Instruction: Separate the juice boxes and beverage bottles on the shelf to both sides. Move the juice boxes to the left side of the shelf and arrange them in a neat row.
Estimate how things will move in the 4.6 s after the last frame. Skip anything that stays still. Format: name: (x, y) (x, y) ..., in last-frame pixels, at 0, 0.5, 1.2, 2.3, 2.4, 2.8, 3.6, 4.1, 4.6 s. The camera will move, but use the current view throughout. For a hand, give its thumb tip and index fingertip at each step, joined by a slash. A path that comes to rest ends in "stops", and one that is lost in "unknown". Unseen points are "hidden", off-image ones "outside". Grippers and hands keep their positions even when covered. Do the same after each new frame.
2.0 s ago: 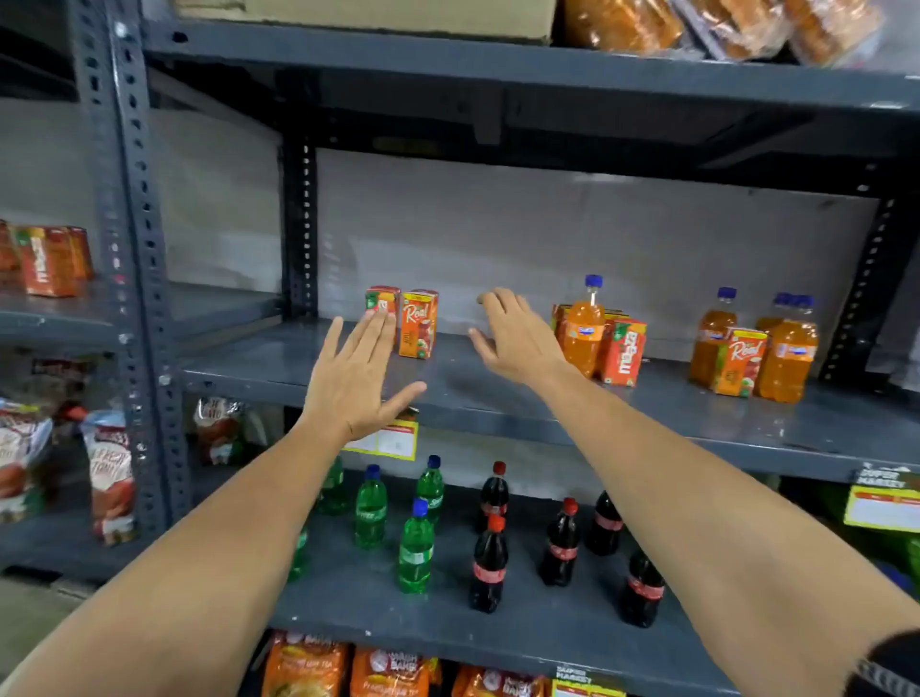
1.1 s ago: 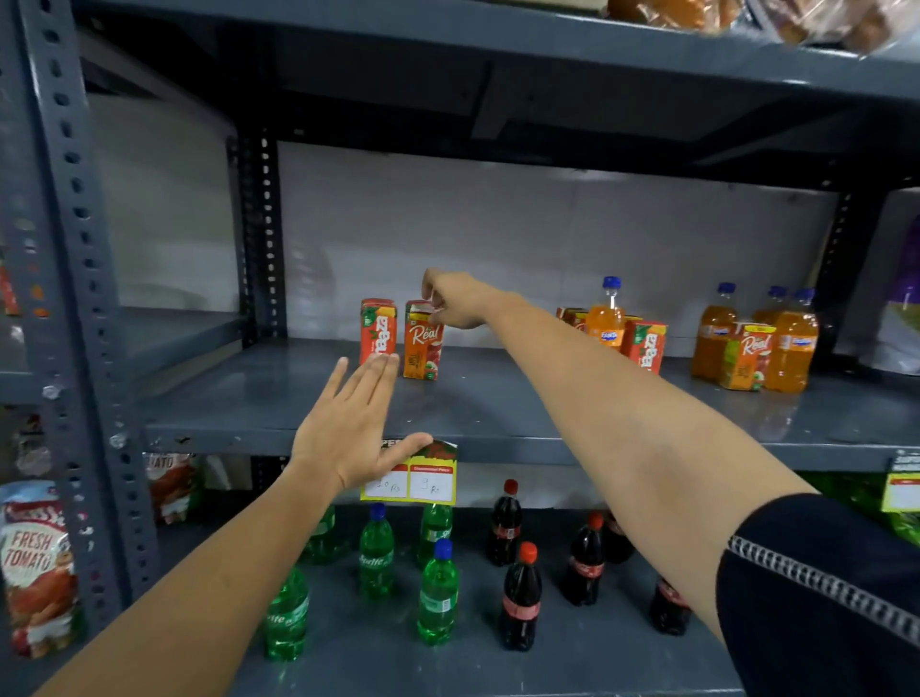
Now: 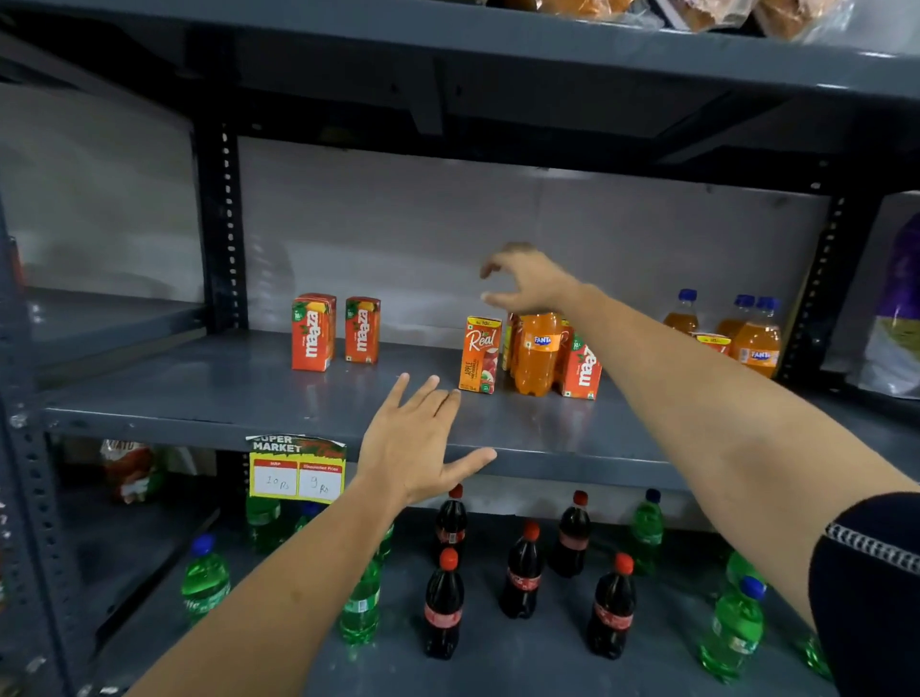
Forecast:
orange Fanta bottle with blue cap: (536, 348) (561, 346) (667, 349) (654, 349) stops
orange Real juice box: (712, 343) (712, 343) (712, 343) (691, 384) (651, 382) (567, 370) stops
red Maaza juice box: (581, 366) (581, 366) (581, 366) (581, 366) (581, 366) (581, 366) (620, 377) (430, 360) (352, 337)
left hand: (492, 442)/(453, 388) (509, 446)/(461, 391) (716, 461)/(637, 401) (594, 458)/(522, 392) (564, 456)/(493, 390) (551, 456)/(487, 390) (536, 452)/(466, 390) (355, 444)/(309, 390) (323, 434)/(290, 372)
right hand: (486, 297)/(484, 276) (562, 308)/(572, 298) (667, 303)/(667, 298) (691, 363)/(667, 340) (660, 363)/(637, 338) (568, 352)/(552, 326) (619, 353)/(605, 334) (428, 331)/(417, 313) (355, 316)/(354, 300)

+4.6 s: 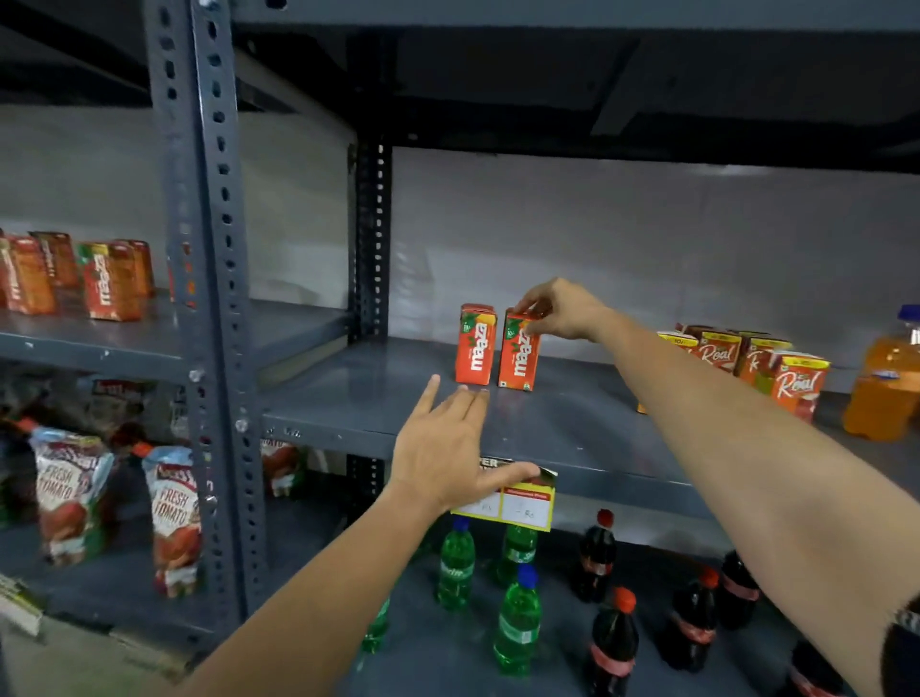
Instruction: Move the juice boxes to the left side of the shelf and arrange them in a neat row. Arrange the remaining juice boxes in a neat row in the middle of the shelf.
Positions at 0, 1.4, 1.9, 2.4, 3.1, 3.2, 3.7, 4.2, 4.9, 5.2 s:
orange Real juice box: (673, 346) (673, 346) (673, 346) (673, 346) (673, 346) (673, 346) (673, 346) (678, 377) (759, 381) (724, 378)
orange Real juice box: (793, 385) (793, 385) (793, 385) (793, 385) (806, 403) (823, 397) (848, 399) (893, 413) (893, 413) (841, 395)
left hand: (532, 461)/(476, 388) (471, 354)/(459, 339) (483, 358)/(462, 353) (591, 376)/(574, 372) (843, 521)/(726, 458) (852, 522)/(725, 459) (860, 519)/(730, 449) (857, 517)/(726, 449) (786, 407)/(724, 416) (732, 396)/(675, 364)
right hand: (525, 329)/(520, 312) (519, 358)/(536, 341) (537, 361)/(561, 352) (716, 396)/(744, 410) (798, 371)/(779, 348) (802, 363)/(785, 344) (803, 362)/(797, 345) (676, 356)/(663, 329) (813, 320)/(815, 302) (802, 398)/(819, 363)

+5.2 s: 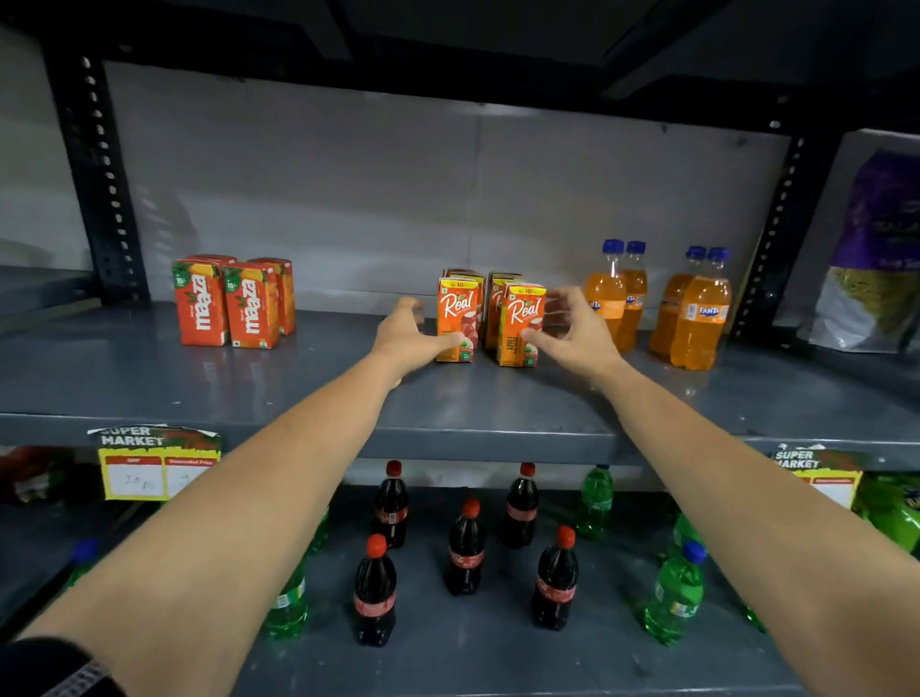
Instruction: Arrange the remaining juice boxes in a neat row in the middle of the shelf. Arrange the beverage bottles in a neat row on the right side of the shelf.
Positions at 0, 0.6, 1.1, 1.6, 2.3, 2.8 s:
orange Fanta bottle with blue cap: (605, 296) (605, 296) (605, 296) (605, 296) (599, 303) (640, 308)
left hand: (463, 336)/(423, 309) (462, 333)/(442, 311) (461, 342)/(422, 330) (522, 373)/(501, 353) (623, 335)/(589, 310) (669, 343)/(621, 307)
right hand: (521, 332)/(543, 299) (513, 347)/(529, 319) (530, 320)/(555, 304) (628, 354)/(656, 356) (695, 340)/(721, 315) (692, 331)/(706, 314)

